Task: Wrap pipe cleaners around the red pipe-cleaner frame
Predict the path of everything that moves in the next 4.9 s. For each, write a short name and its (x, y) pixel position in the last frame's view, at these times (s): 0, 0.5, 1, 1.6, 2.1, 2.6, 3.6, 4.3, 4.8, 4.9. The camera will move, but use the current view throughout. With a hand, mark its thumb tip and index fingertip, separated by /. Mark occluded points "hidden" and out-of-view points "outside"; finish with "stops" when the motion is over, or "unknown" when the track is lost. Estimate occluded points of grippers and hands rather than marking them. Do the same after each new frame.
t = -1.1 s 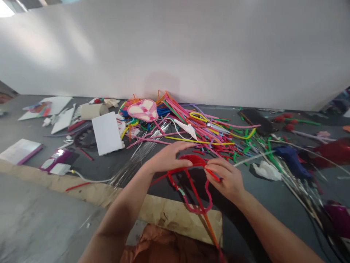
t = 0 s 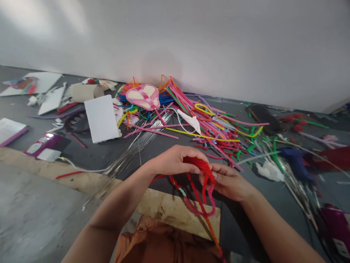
red and pink pipe-cleaner frame: (194, 184) (204, 194) (196, 189) stops
left hand: (200, 172)/(208, 165) (208, 179)/(215, 174) (204, 176)/(210, 169) (204, 178)/(212, 170) (206, 174)/(208, 172) (206, 176)/(209, 174) (207, 175)/(207, 174) (207, 175)/(206, 175) (207, 174)/(211, 173) (206, 172)/(210, 171)
right hand: (212, 176)/(204, 173) (213, 189)/(209, 191) (212, 173)/(210, 172) (215, 169)/(214, 172) (214, 169)/(211, 168) (212, 169)/(212, 174) (211, 170)/(211, 176) (209, 170)/(209, 175) (209, 172)/(206, 174) (207, 170)/(207, 173)

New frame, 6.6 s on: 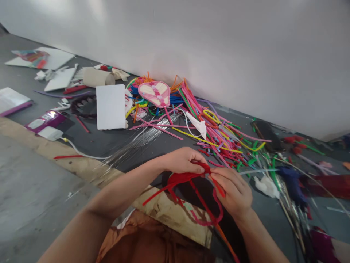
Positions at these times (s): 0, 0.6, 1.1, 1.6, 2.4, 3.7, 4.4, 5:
red and pink pipe-cleaner frame: (195, 188) (200, 188) (198, 187) (196, 187) (196, 188) (223, 161) (204, 176) (206, 177)
left hand: (204, 172)/(208, 172) (209, 172)/(210, 169) (204, 177)/(205, 174) (207, 180)/(204, 175) (212, 162)/(201, 176) (208, 155)/(207, 133) (210, 154)/(201, 146) (201, 155)/(199, 153)
right hand: (213, 179)/(208, 178) (218, 166)/(219, 167) (216, 168)/(212, 167) (208, 173)/(204, 169) (211, 175)/(206, 169) (250, 158)/(245, 161) (233, 162)/(221, 156) (217, 166)/(208, 157)

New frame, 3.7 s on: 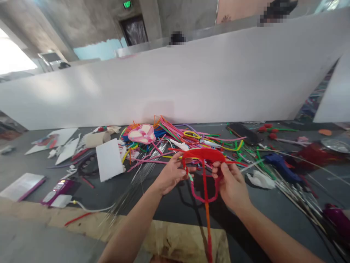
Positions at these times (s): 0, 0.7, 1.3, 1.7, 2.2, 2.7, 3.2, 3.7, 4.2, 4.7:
red and pink pipe-cleaner frame: (204, 172) (196, 191) (198, 192) (199, 191) (201, 196) (200, 195) (201, 195) (197, 199) (193, 194) (193, 194)
left hand: (188, 172)/(186, 154) (191, 171)/(187, 166) (188, 173)/(186, 173) (186, 173)/(184, 173) (192, 178)/(188, 179) (190, 176)/(187, 176) (189, 175)/(185, 176) (194, 184)/(184, 171) (189, 177)/(179, 167) (193, 182)/(183, 165)
right hand: (222, 163)/(223, 166) (214, 170)/(207, 169) (203, 179)/(197, 173) (203, 176)/(197, 171) (204, 181)/(199, 172) (205, 181)/(197, 172) (205, 180)/(198, 172) (201, 184)/(195, 175) (202, 186)/(195, 179) (201, 187)/(196, 185)

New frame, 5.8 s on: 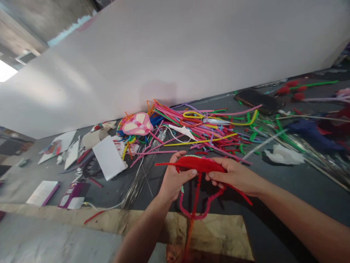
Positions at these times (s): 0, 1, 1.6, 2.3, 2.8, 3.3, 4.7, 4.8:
red and pink pipe-cleaner frame: (199, 182) (206, 186) (207, 184) (208, 185) (208, 185) (207, 186) (212, 189) (211, 189)
left hand: (197, 172)/(185, 154) (197, 169)/(188, 156) (186, 162)/(182, 164) (189, 163)/(185, 165) (189, 163)/(185, 165) (189, 163)/(186, 166) (195, 168)/(191, 170) (194, 167)/(191, 169)
right hand: (206, 174)/(203, 172) (208, 175)/(202, 159) (209, 171)/(204, 157) (209, 172)/(202, 156) (210, 172)/(202, 159) (212, 171)/(204, 159) (208, 168)/(201, 162) (208, 167)/(201, 162)

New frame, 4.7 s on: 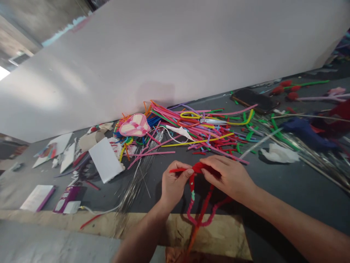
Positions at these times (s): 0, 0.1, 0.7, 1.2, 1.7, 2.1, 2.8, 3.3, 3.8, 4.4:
red and pink pipe-cleaner frame: (209, 190) (209, 190) (204, 188) (202, 186) stops
left hand: (192, 169)/(188, 171) (191, 168)/(188, 170) (186, 164)/(184, 167) (185, 163)/(182, 166) (185, 164)/(183, 166) (184, 162)/(181, 164) (184, 162)/(180, 163) (183, 162)/(179, 163) (185, 165)/(180, 160) (184, 163)/(180, 158)
right hand: (205, 168)/(198, 163) (205, 168)/(198, 163) (207, 174)/(197, 160) stops

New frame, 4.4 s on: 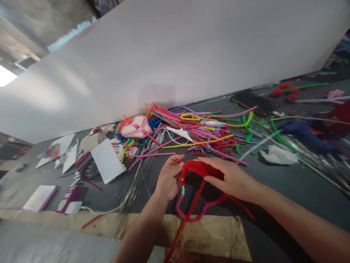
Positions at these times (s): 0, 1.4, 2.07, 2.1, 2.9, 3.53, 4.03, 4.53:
left hand: (184, 164)/(180, 159) (182, 164)/(181, 167) stops

